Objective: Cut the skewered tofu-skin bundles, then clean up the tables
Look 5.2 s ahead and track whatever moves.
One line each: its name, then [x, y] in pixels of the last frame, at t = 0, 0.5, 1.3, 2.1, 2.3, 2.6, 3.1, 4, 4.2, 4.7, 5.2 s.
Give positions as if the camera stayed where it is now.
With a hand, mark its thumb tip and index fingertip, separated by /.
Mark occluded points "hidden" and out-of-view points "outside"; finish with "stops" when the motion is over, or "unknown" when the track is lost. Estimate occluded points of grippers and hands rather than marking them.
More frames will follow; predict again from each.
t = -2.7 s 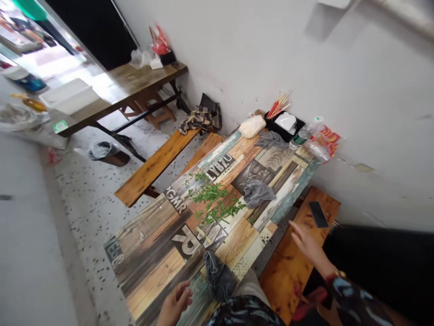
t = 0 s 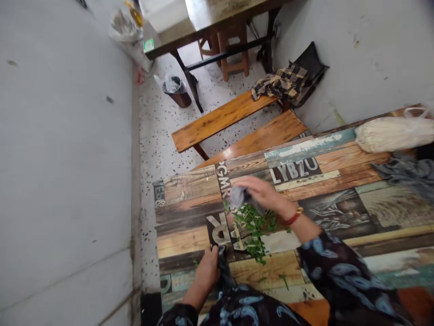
light gray cleaning rag: [240, 197] [274, 189] [217, 208] [185, 199] [163, 209] [196, 236] [322, 227] [237, 261] [314, 266] [369, 233] [303, 208]
dark gray cleaning rag: [223, 269] [224, 267] [212, 279] [211, 277] [215, 282] [215, 275] [213, 271] [211, 273] [220, 267] [254, 247] [297, 221]
pile of green vegetable scraps: [256, 227] [256, 221] [244, 240] [245, 234] [245, 234] [245, 234] [245, 234] [224, 223] [221, 214] stops
left hand: [212, 271]/[219, 256] [214, 271]/[219, 256] [195, 280]/[201, 266] [192, 289]/[198, 270] [193, 288]/[199, 270] [195, 279]/[201, 264] [201, 272]/[204, 263] [202, 271]/[206, 266] unknown
right hand: [248, 190]/[235, 188] [277, 191]/[272, 181] [221, 206]/[208, 201] [176, 198]/[163, 196] [163, 217]/[153, 215] [190, 244]/[183, 230] [323, 237]/[332, 226] [256, 288]/[255, 269] [334, 293]/[341, 276] [420, 267]/[429, 252] [352, 223]/[348, 211]

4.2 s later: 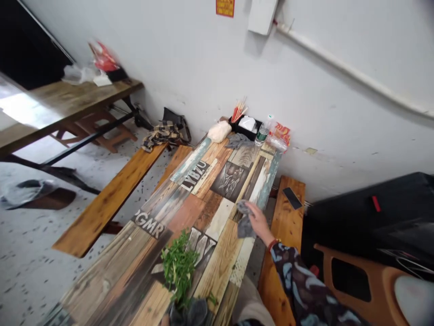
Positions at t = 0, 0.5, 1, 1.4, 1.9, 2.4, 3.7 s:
light gray cleaning rag: [245, 220] [247, 180] [217, 197] [225, 195] [237, 190] stops
dark gray cleaning rag: [194, 310] [200, 260] [205, 217] [215, 188] [233, 200] stops
plastic bag of pale tofu skin: [219, 131] [219, 131] [219, 131] [219, 131] [219, 131] [218, 132] [205, 157]
right hand: [246, 220]/[241, 208] [254, 175]/[250, 167] [230, 180]/[222, 176] [232, 180]/[226, 173] [227, 135]/[228, 135] [215, 130]/[221, 130] [202, 159]/[208, 145]

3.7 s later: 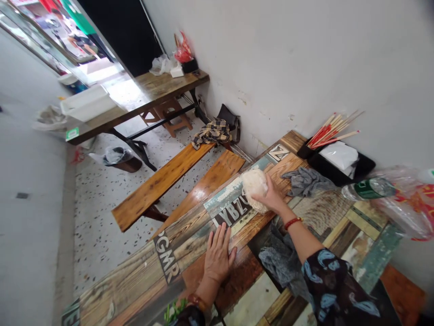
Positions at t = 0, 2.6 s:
plastic bag of pale tofu skin: [256, 189] outside

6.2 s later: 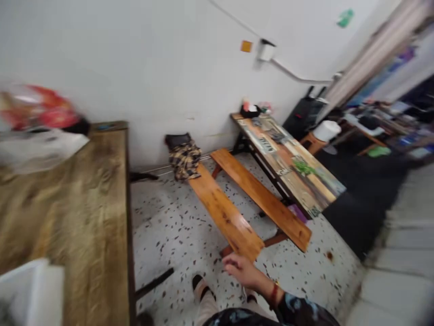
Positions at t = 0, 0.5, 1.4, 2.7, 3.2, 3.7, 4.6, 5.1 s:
light gray cleaning rag: [282, 134] [282, 134] [282, 134] [282, 134] [282, 134] [297, 147] [334, 167] [291, 137]
right hand: [226, 267]/[222, 263] [320, 268]/[309, 265] outside/[433, 254] [374, 152]/[365, 156] [307, 133]/[301, 131] [306, 143]/[302, 141] [337, 157]/[333, 158] [302, 135]/[297, 132]

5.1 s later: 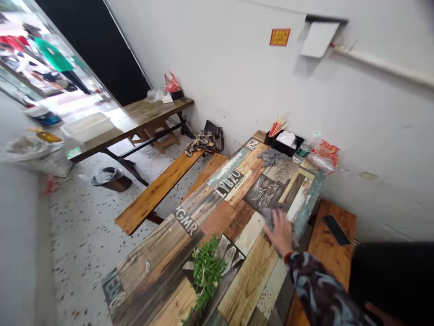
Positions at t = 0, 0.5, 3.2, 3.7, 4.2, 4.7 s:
light gray cleaning rag: [271, 218] [259, 174] [185, 228] outside outside [188, 296]
pile of green vegetable scraps: [207, 270] [207, 270] [207, 270] [207, 270] [207, 270] [193, 317]
right hand: [268, 230]/[271, 216] [255, 177]/[255, 168] [177, 229]/[177, 216] outside unknown

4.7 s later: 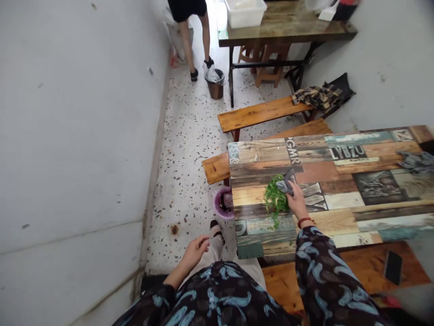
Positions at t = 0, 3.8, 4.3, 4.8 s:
light gray cleaning rag: [287, 184] hidden [278, 209] [283, 201]
pile of green vegetable scraps: [275, 197] [267, 202] [262, 198] [266, 195]
left hand: [208, 242]/[211, 239] [161, 231]/[164, 230] [163, 239]/[166, 238] [179, 238]/[179, 238]

